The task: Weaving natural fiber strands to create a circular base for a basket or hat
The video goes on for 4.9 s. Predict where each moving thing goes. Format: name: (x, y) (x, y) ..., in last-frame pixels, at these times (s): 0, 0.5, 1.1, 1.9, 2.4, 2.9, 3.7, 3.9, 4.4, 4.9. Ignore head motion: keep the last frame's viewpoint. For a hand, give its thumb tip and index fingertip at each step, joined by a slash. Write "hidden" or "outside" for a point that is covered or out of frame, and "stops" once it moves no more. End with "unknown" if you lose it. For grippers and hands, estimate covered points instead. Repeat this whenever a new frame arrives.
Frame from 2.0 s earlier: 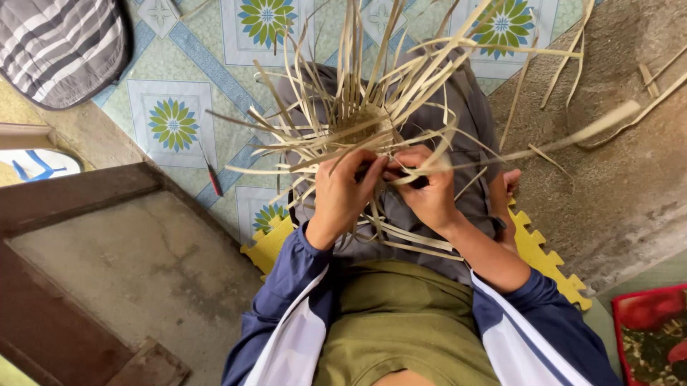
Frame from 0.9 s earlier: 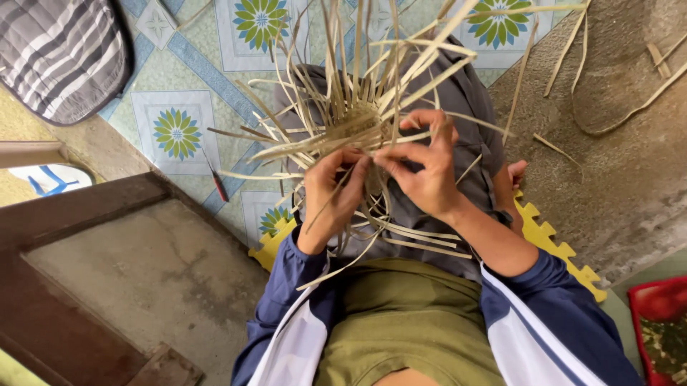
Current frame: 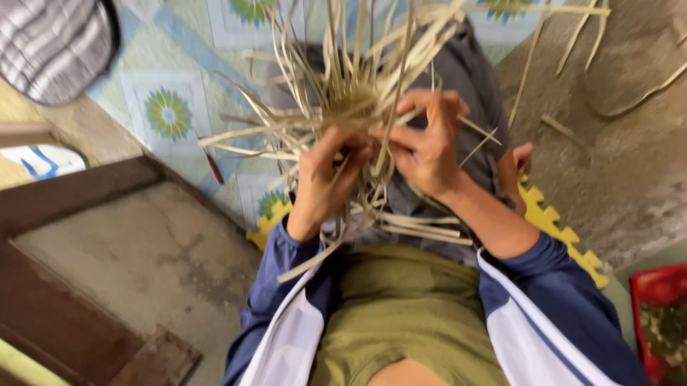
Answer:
partly woven straw basket with loose strands: (352, 118) (353, 124) (354, 119) (357, 128) (355, 127) (358, 128) (353, 127) (353, 125) (359, 130) (358, 132)
left hand: (370, 148)/(364, 142) (364, 147)/(355, 148) (372, 145)/(363, 137) (373, 150)/(369, 150) (372, 156)/(375, 150) (380, 154)/(382, 144) (373, 158)/(370, 155) (368, 155)/(369, 153) (365, 151)/(358, 153) (376, 158)/(374, 154)
right hand: (376, 133)/(377, 137) (375, 143)/(381, 130) (376, 160)/(372, 159) (389, 156)/(389, 155) (372, 159)/(385, 154) (484, 144)/(479, 122) (370, 141)/(373, 133) (372, 136)/(375, 133) (378, 168)/(373, 160) (374, 146)/(385, 142)

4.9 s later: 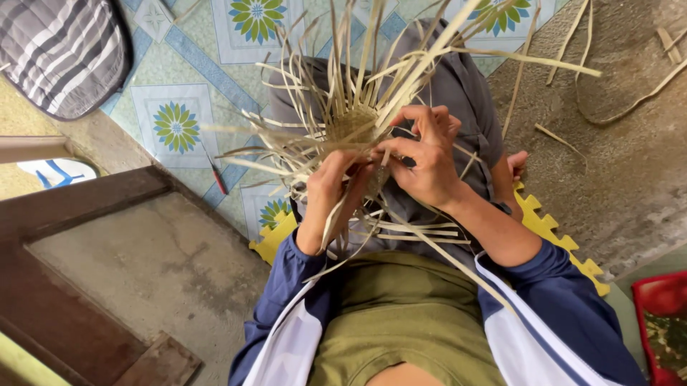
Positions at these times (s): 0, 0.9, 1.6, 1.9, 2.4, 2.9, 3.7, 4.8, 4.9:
partly woven straw basket with loose strands: (354, 139) (354, 144) (348, 146) (351, 142) (349, 143) (349, 146) (356, 146) (374, 114) (378, 117)
left hand: (372, 164)/(369, 160) (368, 168)/(361, 163) (363, 172)/(373, 177) (376, 174)/(372, 160) (364, 168)/(371, 164) (362, 164)/(352, 153) (365, 167)/(346, 152) (376, 131)/(362, 112) (383, 141)/(364, 117)
right hand: (370, 152)/(380, 149) (372, 188)/(372, 187) (386, 175)/(386, 169) (388, 166)/(384, 168) (373, 159)/(376, 158) (369, 184)/(369, 173) (378, 159)/(391, 153) (455, 342)/(415, 318) (569, 374)/(503, 352)

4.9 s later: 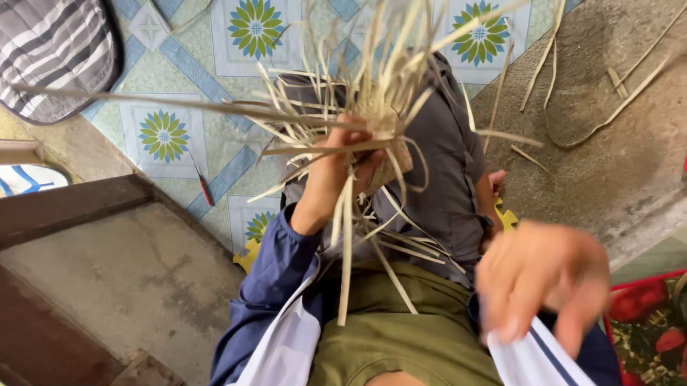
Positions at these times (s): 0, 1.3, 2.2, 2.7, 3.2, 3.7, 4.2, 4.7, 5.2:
partly woven straw basket with loose strands: (378, 129) (359, 140) (360, 140) (359, 137) (359, 136) (361, 141) stops
left hand: (382, 152)/(366, 129) (374, 164)/(376, 156) (358, 162)/(364, 165) (357, 160)/(362, 159) (361, 157)/(355, 155) (357, 163)/(344, 158) (365, 166)/(342, 153) (365, 168)/(344, 156) (367, 175)/(350, 157)
right hand: (570, 348)/(508, 336) (377, 156)/(372, 154) (369, 145)/(370, 139) (364, 151)/(365, 146) (368, 149)/(373, 146) (372, 173)/(368, 176) (366, 184)/(366, 174) (371, 175)/(364, 178) (372, 164)/(371, 157)

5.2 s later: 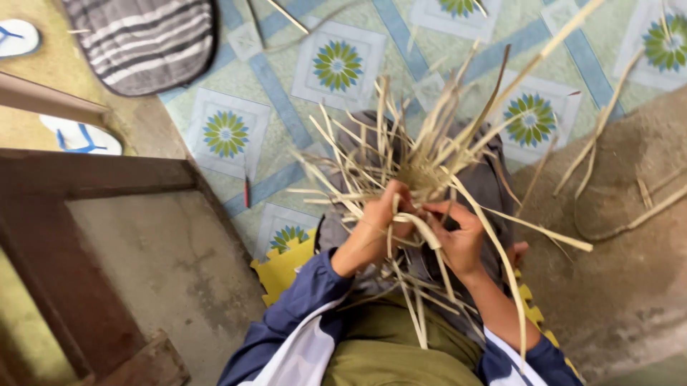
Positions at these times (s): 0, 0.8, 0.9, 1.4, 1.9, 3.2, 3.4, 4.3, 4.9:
partly woven straw basket with loose strands: (421, 191) (440, 255) (448, 281) (441, 337) (466, 355) outside (483, 383) (484, 355) (488, 354)
left hand: (421, 219)/(410, 200) (439, 248)/(424, 220) (450, 271)/(431, 241) (423, 309)/(403, 289) (455, 327)/(438, 304) (433, 382)/(440, 359) (467, 373)/(469, 361) (465, 376)/(481, 357) (470, 371)/(479, 352)

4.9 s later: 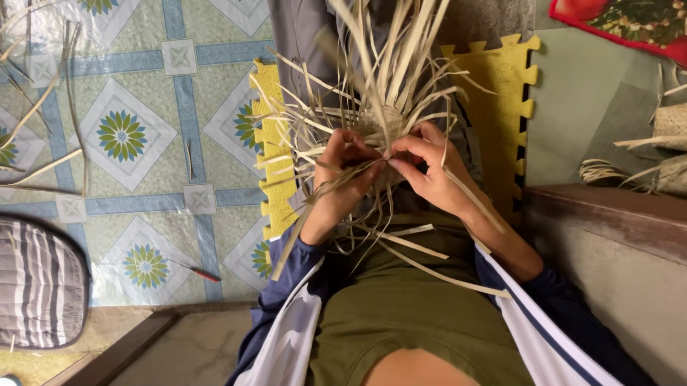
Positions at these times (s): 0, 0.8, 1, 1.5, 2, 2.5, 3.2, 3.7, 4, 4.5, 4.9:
left hand: (385, 164)/(367, 146) (384, 160)/(371, 152) (390, 163)/(375, 154) (389, 166)/(372, 166) (395, 164)/(392, 152) (382, 160)/(380, 156) (387, 160)/(381, 153) (389, 166)/(383, 141) (385, 169)/(381, 143) (390, 156)/(377, 141) (383, 148)/(366, 134)
right hand: (392, 162)/(387, 149) (387, 189)/(383, 190) (392, 180)/(382, 176) (398, 166)/(396, 156) (396, 156)/(390, 142) (394, 146)/(390, 139) (392, 170)/(383, 168) (395, 156)/(395, 150) (407, 154)/(417, 142) (392, 153)/(401, 136) (388, 171)/(385, 168)

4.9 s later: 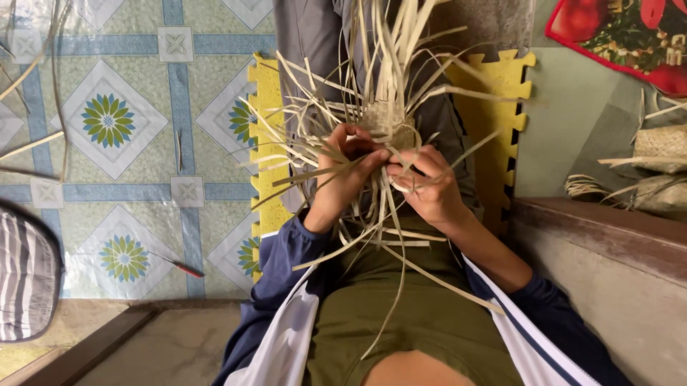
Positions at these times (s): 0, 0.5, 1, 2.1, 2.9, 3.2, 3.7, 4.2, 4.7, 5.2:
left hand: (385, 150)/(369, 134) (389, 155)/(374, 145) (387, 161)/(384, 162) (397, 160)/(394, 145) (385, 160)/(381, 148) (382, 153)/(379, 150) (383, 150)/(372, 147) (391, 159)/(377, 147) (396, 154)/(383, 142) (393, 155)/(377, 143)
right hand: (389, 172)/(386, 170) (407, 144)/(398, 131) (402, 154)/(390, 146) (397, 156)/(397, 146) (383, 142)/(380, 134) (388, 149)/(387, 146) (391, 169)/(385, 160) (393, 150)/(389, 143) (399, 154)/(393, 130) (395, 155)/(396, 151)

